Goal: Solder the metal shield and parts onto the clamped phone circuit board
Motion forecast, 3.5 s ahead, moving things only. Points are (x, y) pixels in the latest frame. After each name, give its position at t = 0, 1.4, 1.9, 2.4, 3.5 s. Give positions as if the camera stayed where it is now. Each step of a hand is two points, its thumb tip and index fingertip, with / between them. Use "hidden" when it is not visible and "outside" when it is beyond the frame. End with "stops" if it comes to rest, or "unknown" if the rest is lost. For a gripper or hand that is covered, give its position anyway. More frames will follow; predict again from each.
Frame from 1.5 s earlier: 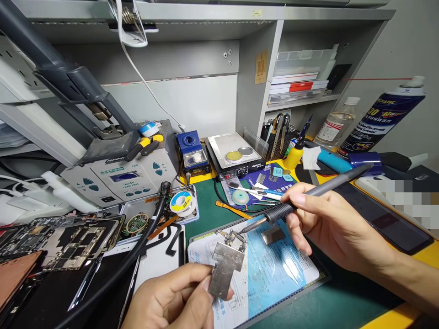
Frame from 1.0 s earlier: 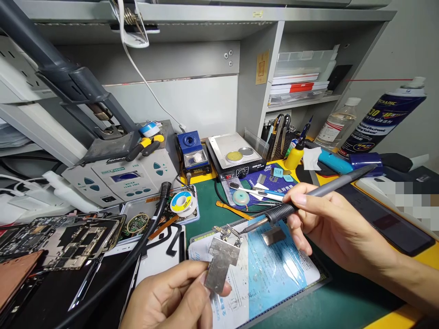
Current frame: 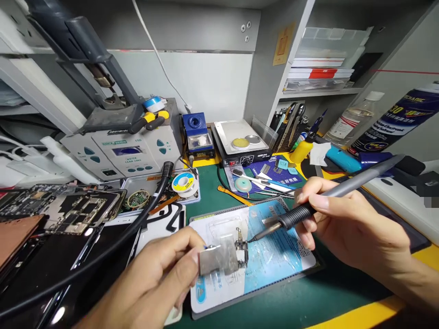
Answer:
grey soldering iron: (317, 203) (312, 221) (313, 220) (316, 220) (329, 209)
phone circuit board with metal shield: (224, 255) (220, 267) (220, 268) (219, 267) (222, 239)
left hand: (201, 252)/(197, 282) (204, 249)/(198, 271) (203, 253)/(197, 276) (203, 251)/(198, 270) (199, 247)/(205, 245)
right hand: (313, 199)/(305, 206) (297, 220)/(297, 227) (294, 219)/(299, 227) (298, 219)/(307, 232) (315, 202)/(325, 216)

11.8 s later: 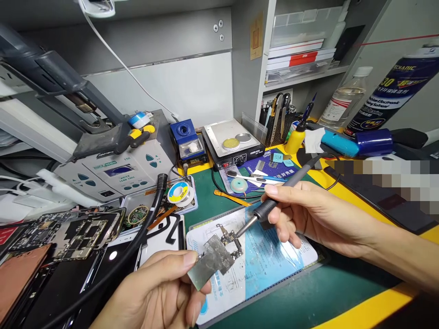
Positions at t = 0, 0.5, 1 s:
left hand: (192, 252)/(203, 286) (192, 254)/(196, 285) (190, 247)/(193, 290)

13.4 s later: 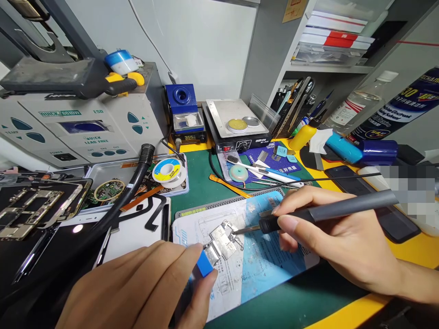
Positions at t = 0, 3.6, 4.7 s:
grey soldering iron: (312, 215) (312, 225) (314, 227)
right hand: (277, 217)/(282, 226) (278, 231)/(282, 235) (277, 236)/(285, 243)

